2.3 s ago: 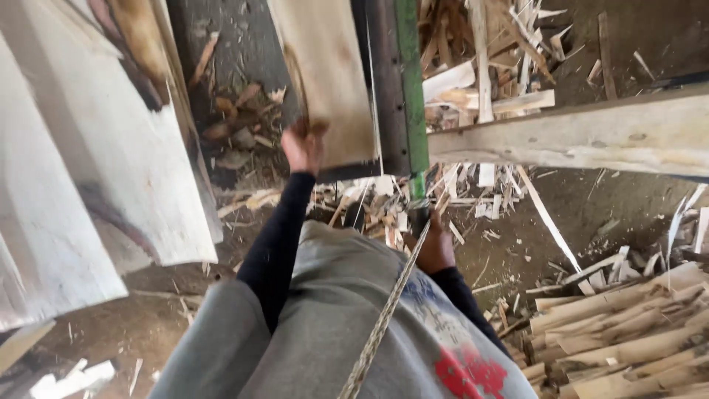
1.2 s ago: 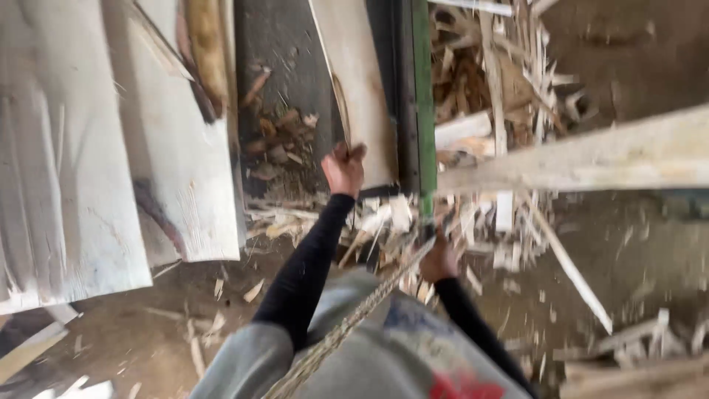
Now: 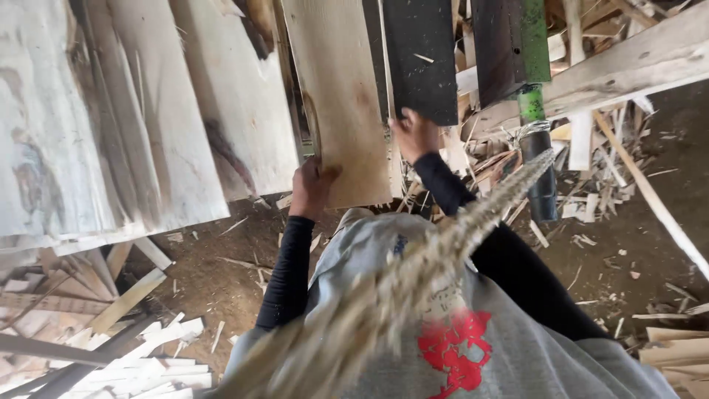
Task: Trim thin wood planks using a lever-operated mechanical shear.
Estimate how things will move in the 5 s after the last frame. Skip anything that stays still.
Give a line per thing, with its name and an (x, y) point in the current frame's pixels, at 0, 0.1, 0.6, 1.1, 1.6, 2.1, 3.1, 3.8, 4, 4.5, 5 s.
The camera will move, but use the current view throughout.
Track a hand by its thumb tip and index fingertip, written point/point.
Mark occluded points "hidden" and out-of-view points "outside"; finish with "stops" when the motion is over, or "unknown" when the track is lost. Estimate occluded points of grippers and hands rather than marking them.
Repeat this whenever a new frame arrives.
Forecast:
green shear lever with blade and black handle: (525, 61) (525, 61) (525, 61) (525, 61) (525, 61) (525, 61) outside outside outside outside (473, 17)
thin pale plank with a brown end: (341, 94) (339, 95) (340, 105) (343, 119) (332, 97) (372, 84) (431, 11) (434, 2) outside outside outside
narrow wood offcut sliver: (388, 78) (381, 82) (398, 101) (483, 178) hidden hidden hidden hidden hidden hidden hidden
left hand: (336, 165)/(331, 164) (335, 163)/(324, 155) (384, 80)/(354, 54) (376, 86)/(350, 64) (372, 115)/(345, 80) (350, 94)/(342, 65) (411, 88)/(393, 55) (424, 44)/(410, 3) (425, 39)/outside (414, 44)/(409, 8) (425, 39)/(417, 32)
right hand: (392, 119)/(406, 108) (386, 115)/(398, 106) (393, 116)/(392, 123) (485, 233)/(495, 218) (379, 196)/(392, 194) (425, 160)/(441, 138) (515, 163)/(520, 133) (489, 157)/(499, 129) (486, 161)/(497, 128) (505, 149)/(515, 123) (457, 172)/(483, 138)

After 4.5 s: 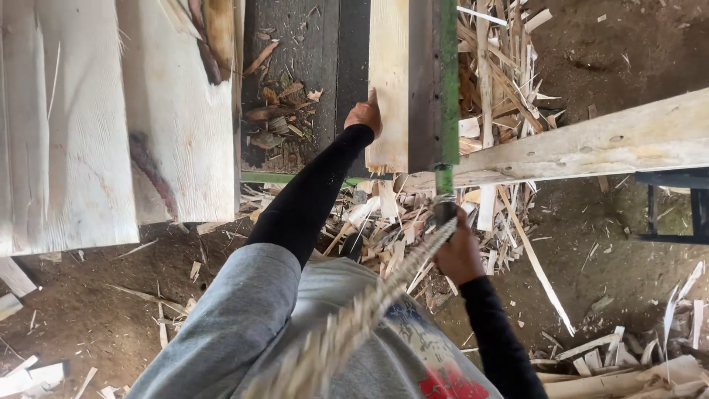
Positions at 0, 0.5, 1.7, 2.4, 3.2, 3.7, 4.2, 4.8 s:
green shear lever with blade and black handle: (442, 111) (418, 105) (503, 136) (521, 154) (473, 138) (440, 130) (486, 132) (469, 153)
thin pale plank with a brown end: (389, 80) (394, 80) (380, 85) (363, 97) (382, 93) (381, 95) (368, 100) (336, 127)
left hand: (370, 114)/(369, 84) (381, 110)/(374, 102) (391, 168)/(364, 131) (360, 151)/(339, 112) (386, 140)/(367, 111) (387, 129)/(372, 116) (371, 142)/(358, 131) (341, 191)/(343, 184)
right hand: (437, 230)/(447, 207) (396, 237)/(422, 209) (438, 241)/(444, 223) (439, 244)/(447, 225) (425, 240)/(438, 219) (419, 235)/(433, 212) (434, 230)/(447, 217) (370, 207)/(375, 194)

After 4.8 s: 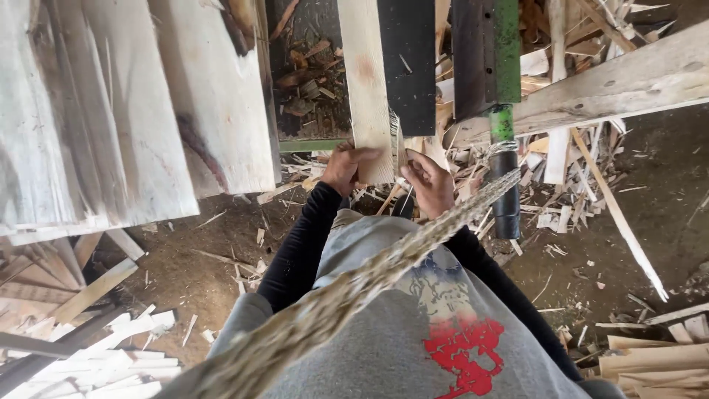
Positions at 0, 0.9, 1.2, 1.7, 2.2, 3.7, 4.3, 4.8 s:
green shear lever with blade and black handle: (498, 75) (498, 75) (498, 75) (498, 75) (498, 75) (494, 73) (480, 81) (476, 62)
thin pale plank with a brown end: (366, 83) (346, 90) (333, 72) (327, 115) outside (259, 63) (286, 70) (299, 102)
left hand: (376, 150)/(379, 143) (369, 179)/(369, 173) (340, 174)/(355, 164) (320, 197)/(341, 186) (299, 131)/(278, 99) (273, 50)/(280, 42) (279, 64)/(283, 56) (281, 103)/(276, 100)
right hand: (407, 164)/(412, 151) (381, 144)/(380, 138) (388, 152)/(378, 125) (356, 111)/(334, 89) (249, 53)/(297, 58) (475, 197)/(498, 167) (480, 185)/(488, 177) (464, 188)/(487, 175)

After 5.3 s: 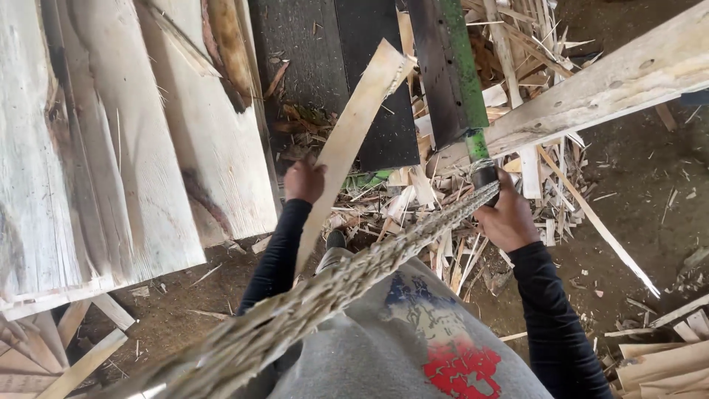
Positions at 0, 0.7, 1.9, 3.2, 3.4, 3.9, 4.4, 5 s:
green shear lever with blade and black handle: (463, 89) (468, 105) (458, 108) (452, 111) (467, 106) (439, 115) (427, 108) (492, 40)
thin pale plank with a brown end: (343, 142) (393, 157) (406, 188) (392, 189) (390, 188) (392, 182) (368, 220) (303, 255)
left hand: (323, 165)/(318, 165) (380, 178)/(373, 172) (393, 206)/(389, 206) (385, 208)/(403, 205) (389, 207)/(401, 204) (397, 215)/(401, 206) (346, 272)/(360, 271) (310, 304)/(321, 290)
right hand: (475, 209)/(487, 175) (472, 207)/(482, 183) (449, 201)/(456, 187) (468, 207)/(474, 187) (469, 198)/(485, 181) (440, 207)/(461, 185) (439, 205)/(448, 198) (497, 163)/(506, 148)

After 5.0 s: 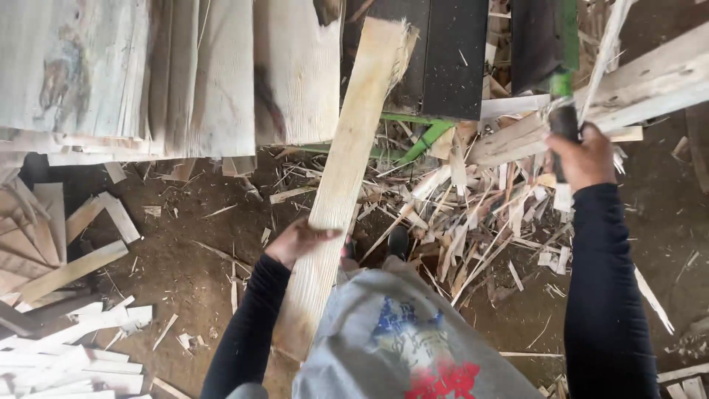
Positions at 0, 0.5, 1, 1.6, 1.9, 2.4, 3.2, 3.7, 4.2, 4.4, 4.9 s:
green shear lever with blade and black handle: (556, 53) (508, 107) stops
thin pale plank with a brown end: (339, 186) (322, 145) (301, 155) hidden hidden hidden hidden hidden hidden hidden hidden
pair of thin wood strips: hidden hidden hidden hidden hidden hidden hidden (505, 114) (486, 132) (482, 138) (479, 144)
left hand: (333, 232)/(344, 228) (335, 179)/(338, 172) (343, 211)/(344, 206) (3, 289)/(29, 259) (279, 221)/(280, 211) (401, 201)/(408, 197) (424, 184)/(420, 183) (412, 207)/(408, 206) (399, 220)/(393, 220) (419, 199)/(415, 198) (448, 114)/(446, 108)
right hand: (547, 140)/(557, 132) (371, 251)/(372, 238) (390, 253)/(385, 239) (169, 225)/(152, 202) (340, 252)/(342, 244) (429, 234)/(434, 230) (447, 164)/(457, 168) (457, 148)/(463, 154) (455, 157)/(457, 163) (450, 167)/(451, 171) (456, 175)/(457, 177)

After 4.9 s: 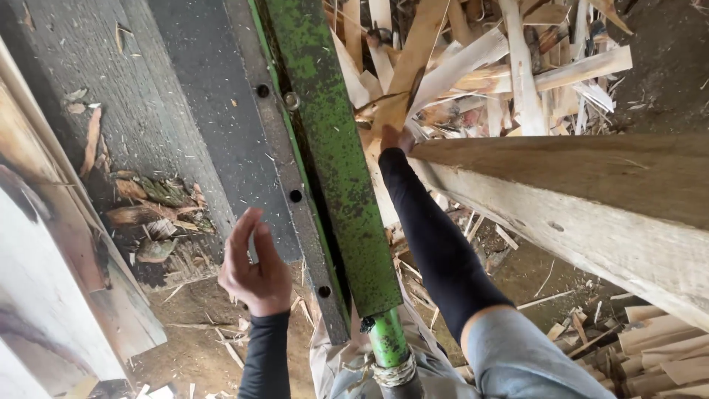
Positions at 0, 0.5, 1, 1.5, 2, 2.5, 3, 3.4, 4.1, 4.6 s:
pair of thin wood strips: (412, 64) (461, 46) (72, 115) (13, 147) (95, 145) (83, 129) (91, 132) (76, 140) (53, 131) (54, 130)
thin tan wood strip: hidden hidden hidden hidden hidden hidden (377, 12) (379, 55) (437, 98) (116, 104)
left hand: (259, 225)/(252, 215) (243, 231)/(234, 216) (292, 212)/(105, 138) (135, 204)/(134, 185) (187, 212)/(142, 210) (185, 202)/(146, 196) (194, 197)/(155, 193) (183, 198)/(144, 192) (151, 211)/(129, 189) (177, 198)/(128, 192)
right hand: (391, 127)/(394, 129) (426, 141)/(430, 134) (355, 235)/(339, 226) (408, 194)/(400, 172) (368, 142)/(377, 121) (328, 115)/(334, 94) (346, 141)/(352, 123) (380, 181)/(385, 166) (387, 344)/(375, 277) (422, 277)/(411, 256)

